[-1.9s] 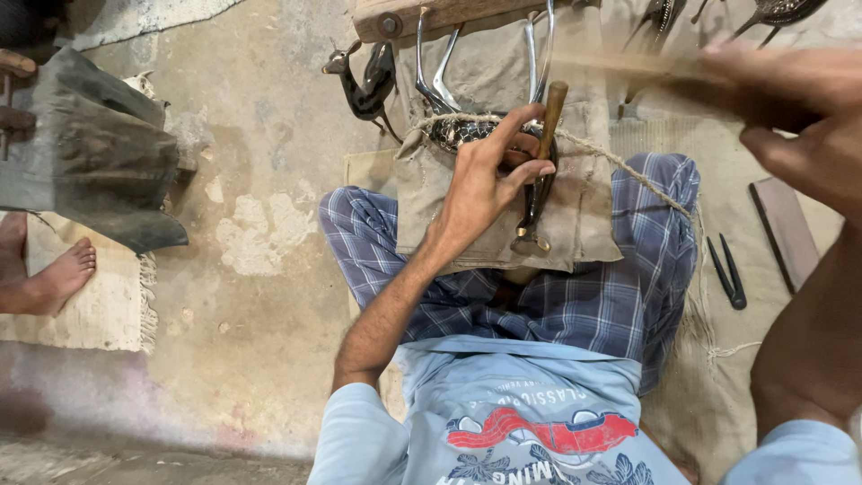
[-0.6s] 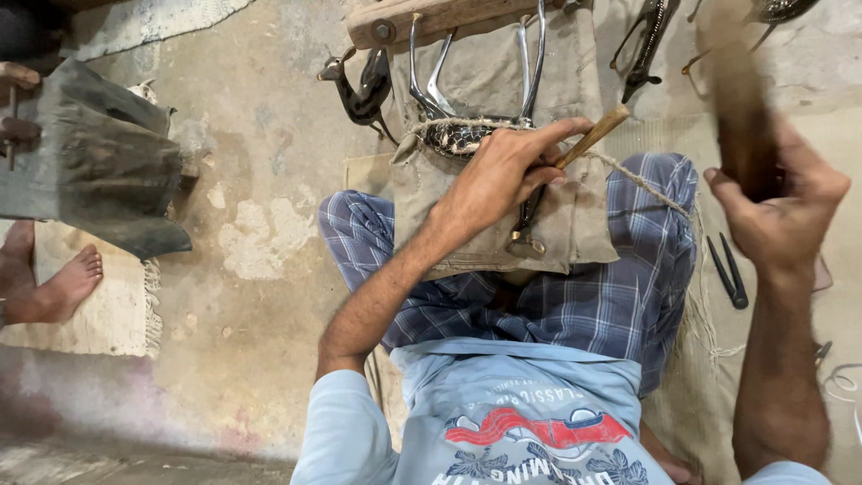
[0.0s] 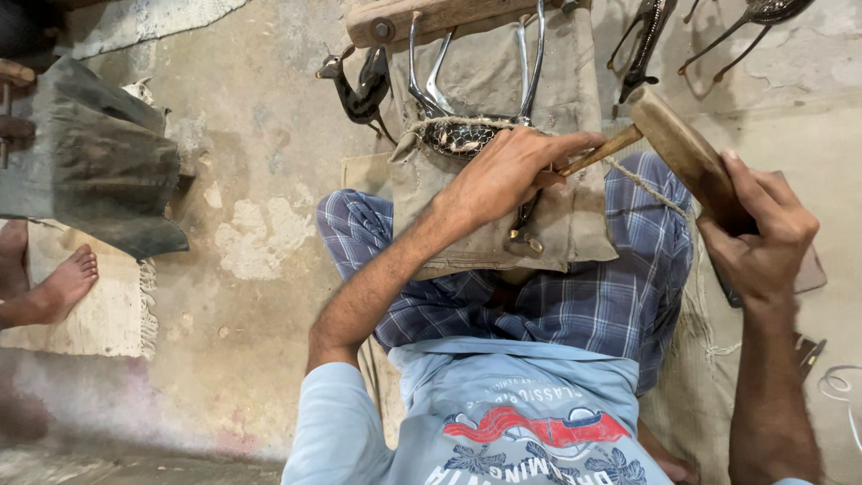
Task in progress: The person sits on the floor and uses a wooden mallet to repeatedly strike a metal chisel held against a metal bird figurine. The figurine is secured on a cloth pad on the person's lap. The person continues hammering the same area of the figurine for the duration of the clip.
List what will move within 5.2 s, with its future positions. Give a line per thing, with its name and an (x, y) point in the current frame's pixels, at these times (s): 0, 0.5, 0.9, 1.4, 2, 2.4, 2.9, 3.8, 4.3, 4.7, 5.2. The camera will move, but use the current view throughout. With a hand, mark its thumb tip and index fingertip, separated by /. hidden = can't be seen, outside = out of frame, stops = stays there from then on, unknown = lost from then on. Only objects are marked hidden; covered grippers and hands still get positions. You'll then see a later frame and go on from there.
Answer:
wooden mallet stick: (694, 162) (696, 180) (705, 192) (789, 134) (713, 150) (722, 142) (710, 167) (796, 176) (725, 128) (764, 146) (747, 132)
slim brown-handled chisel: (598, 152) (601, 168) (605, 170) (584, 149) (596, 153) (589, 154) (599, 162) (545, 87) (608, 115) (615, 127) (633, 134)
left hand: (562, 181)/(598, 133) (563, 189)/(604, 148) (561, 192)/(609, 150) (559, 185)/(586, 127) (566, 190)/(595, 135) (565, 193)/(589, 132) (567, 196)/(601, 143) (550, 130)/(551, 78) (572, 143)/(610, 99) (582, 150)/(628, 103) (580, 153)/(635, 111)
right hand: (713, 210)/(733, 162) (699, 214)/(725, 173) (709, 211)/(736, 182) (735, 200)/(796, 140) (742, 186)/(772, 134) (745, 192)/(762, 134) (738, 213)/(752, 164) (713, 215)/(748, 188) (682, 207)/(715, 181) (728, 187)/(772, 174) (732, 182)/(773, 162)

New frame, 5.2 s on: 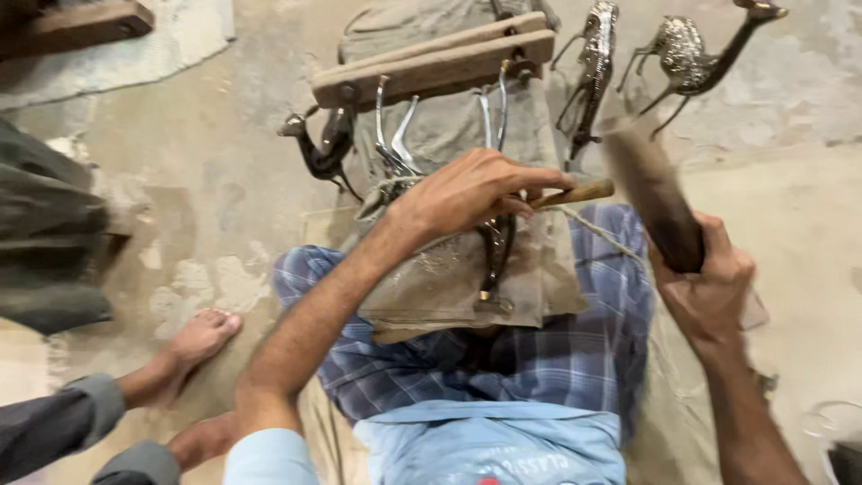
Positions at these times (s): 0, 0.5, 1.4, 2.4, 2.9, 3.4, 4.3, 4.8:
wooden mallet stick: (655, 197) (684, 229) (672, 178) (720, 203) (645, 160) (670, 105) (610, 90) (680, 127)
slim brown-handled chisel: (568, 197) (561, 213) (559, 197) (552, 171) (539, 174) (509, 160) (509, 151) (554, 161)
left hand: (526, 213)/(569, 178) (521, 215)/(567, 199) (525, 211)/(567, 183) (521, 197)/(557, 166) (515, 196)/(542, 157) (506, 192)/(504, 149) (511, 181)/(505, 138) (522, 196)/(552, 148)
right hand: (649, 237)/(677, 221) (644, 253)/(672, 244) (651, 242)/(691, 204) (676, 233)/(718, 200) (717, 190)/(725, 138) (698, 147)/(685, 87) (699, 133)/(655, 62) (706, 184)/(714, 123)

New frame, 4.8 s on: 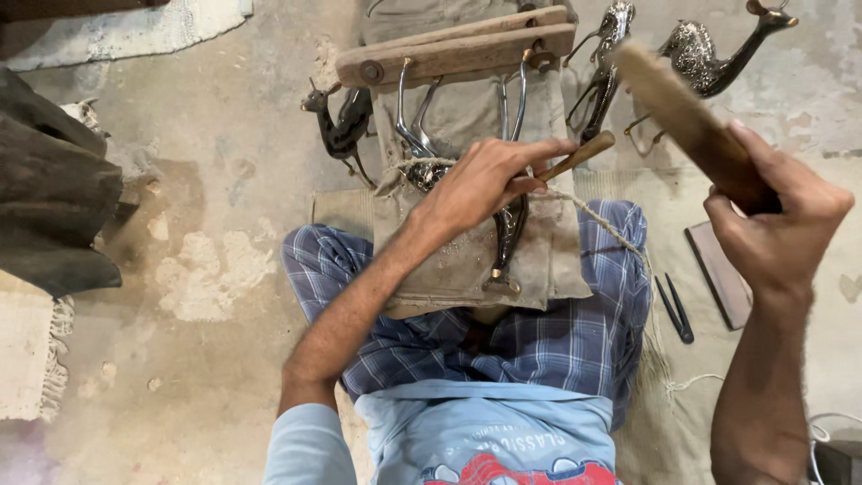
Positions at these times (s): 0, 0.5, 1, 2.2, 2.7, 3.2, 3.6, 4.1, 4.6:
wooden mallet stick: (700, 132) (698, 151) (719, 116) (711, 138) (702, 192) (661, 203) (737, 231) (683, 216) (711, 203)
slim brown-handled chisel: (572, 159) (570, 158) (553, 143) (565, 151) (580, 164) (588, 191) (589, 208) (575, 169) (574, 192)
left hand: (537, 192)/(572, 147) (534, 188)/(567, 139) (535, 182)/(548, 133) (542, 184)/(563, 138) (544, 193)/(575, 151) (553, 197)/(591, 175) (554, 204)/(590, 195) (544, 197)/(579, 165) (537, 206)/(581, 177)
right hand: (721, 188)/(735, 129) (714, 202)/(728, 152) (720, 173)/(733, 112) (711, 194)/(734, 129) (687, 228)/(718, 168) (661, 252)/(687, 215) (645, 267)/(684, 239) (647, 261)/(696, 215) (671, 243)/(722, 196)

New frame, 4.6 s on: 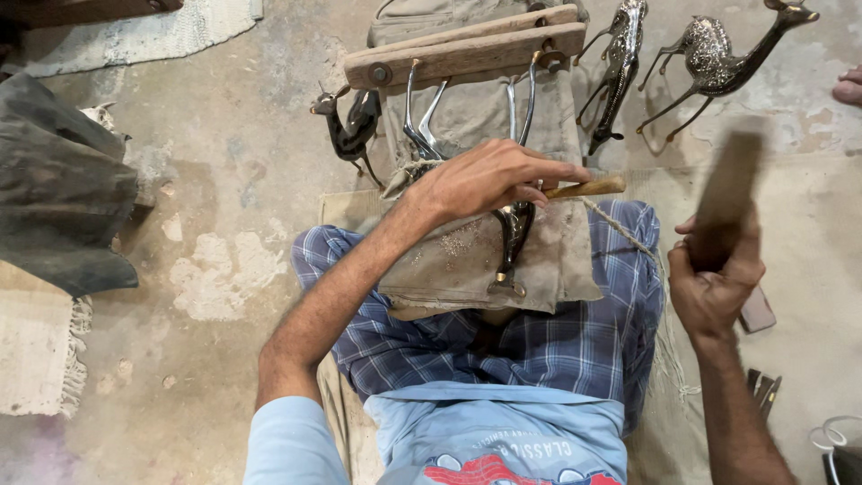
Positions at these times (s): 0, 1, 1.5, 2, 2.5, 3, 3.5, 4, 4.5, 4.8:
wooden mallet stick: (725, 199) (762, 111) (679, 86) (662, 73) (670, 126) (724, 119) (718, 170) (681, 209) (660, 245) (616, 251)
slim brown-handled chisel: (580, 190) (572, 162) (531, 145) (507, 142) (557, 151) (569, 162) (581, 178) (583, 194) (579, 221) (515, 130)
left hand: (543, 204)/(587, 174) (539, 195)/(569, 151) (527, 181)/(530, 130) (521, 180)/(506, 131) (533, 191)/(550, 139) (540, 196)/(569, 150) (544, 210)/(580, 163) (545, 212)/(588, 176) (551, 207)/(583, 207) (501, 171)/(516, 126)
right hand: (683, 241)/(736, 192) (714, 190)/(742, 114) (706, 122)/(695, 69) (704, 102)/(671, 44) (707, 157)/(690, 96) (713, 187)/(741, 124) (712, 212)/(753, 170) (695, 232)/(714, 205) (674, 250)/(693, 235) (615, 281)/(613, 243)

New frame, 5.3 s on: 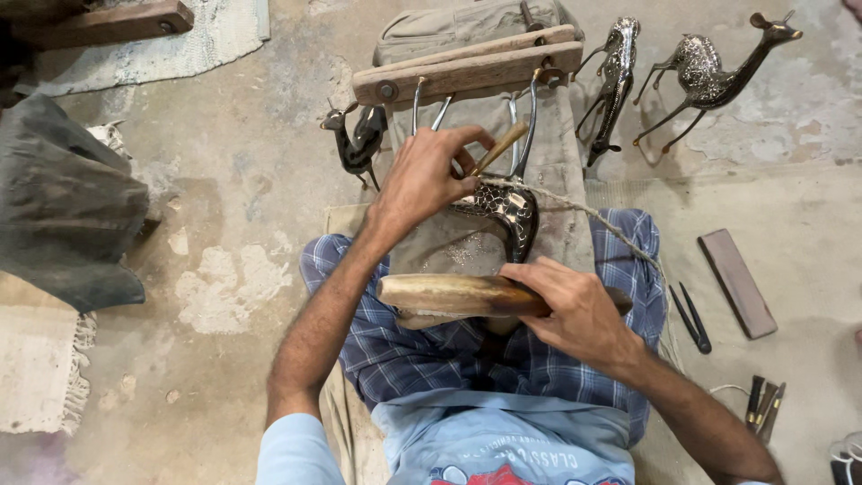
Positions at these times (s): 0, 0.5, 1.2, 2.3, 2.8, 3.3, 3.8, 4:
wooden mallet stick: (478, 296) (577, 282) (708, 219) (695, 203) (763, 108) (759, 135) (757, 200) (776, 162)
slim brown-handled chisel: (497, 150) (500, 126) (590, 167) (586, 168) (573, 150) (583, 161) (590, 177) (589, 186)
dark engraved metal figurine with silver legs: (493, 202) (514, 214) (528, 221) stops
left hand: (472, 180)/(488, 143) (487, 165)/(496, 127) (560, 191)/(591, 158) (563, 193)/(593, 165) (559, 190)/(572, 146) (562, 198)/(586, 150) (559, 205)/(593, 163) (557, 211)/(593, 173)
right hand: (519, 308)/(507, 268) (581, 319)/(574, 278) (627, 268)/(636, 265) (711, 242)/(735, 195) (742, 188)/(770, 128) (754, 205)/(771, 131) (738, 227)/(766, 169) (731, 235)/(769, 174)

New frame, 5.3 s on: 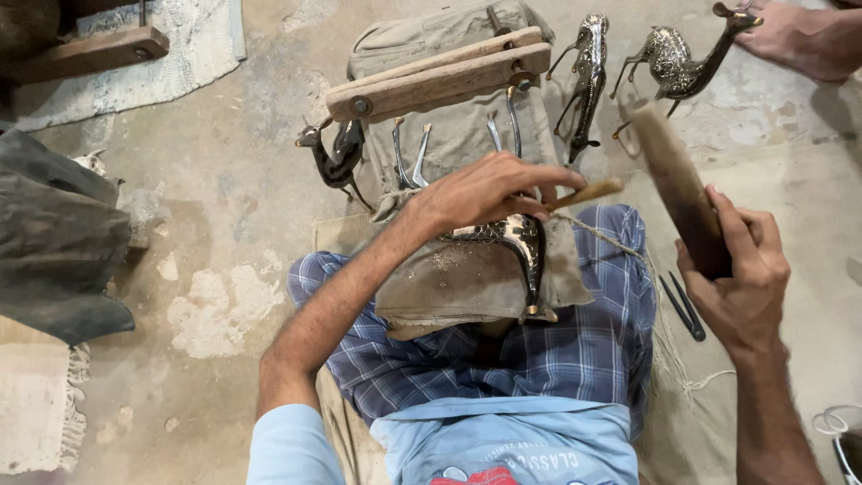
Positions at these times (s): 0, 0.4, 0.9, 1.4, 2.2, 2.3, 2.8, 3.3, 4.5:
wooden mallet stick: (683, 191) (665, 225) (666, 206) (632, 104) (588, 57) (589, 95) (632, 130) (644, 174) (665, 145)
slim brown-handled chisel: (579, 197) (575, 212) (576, 181) (500, 156) (502, 156) (506, 156) (531, 164) (553, 186) (497, 160)
left hand: (547, 214)/(585, 184) (546, 218)/(590, 201) (542, 199)/(572, 178) (517, 185)/(494, 147) (518, 187)/(500, 148) (519, 188)/(503, 146) (526, 195)/(526, 152) (537, 211)/(556, 162) (513, 191)/(494, 148)
right hand: (685, 251)/(717, 195) (695, 255)/(708, 228) (683, 244)/(700, 215) (673, 158)/(674, 89) (660, 84)/(618, 26) (673, 92)/(625, 38) (710, 162)/(679, 98) (714, 203)/(711, 158) (694, 183)/(700, 132)

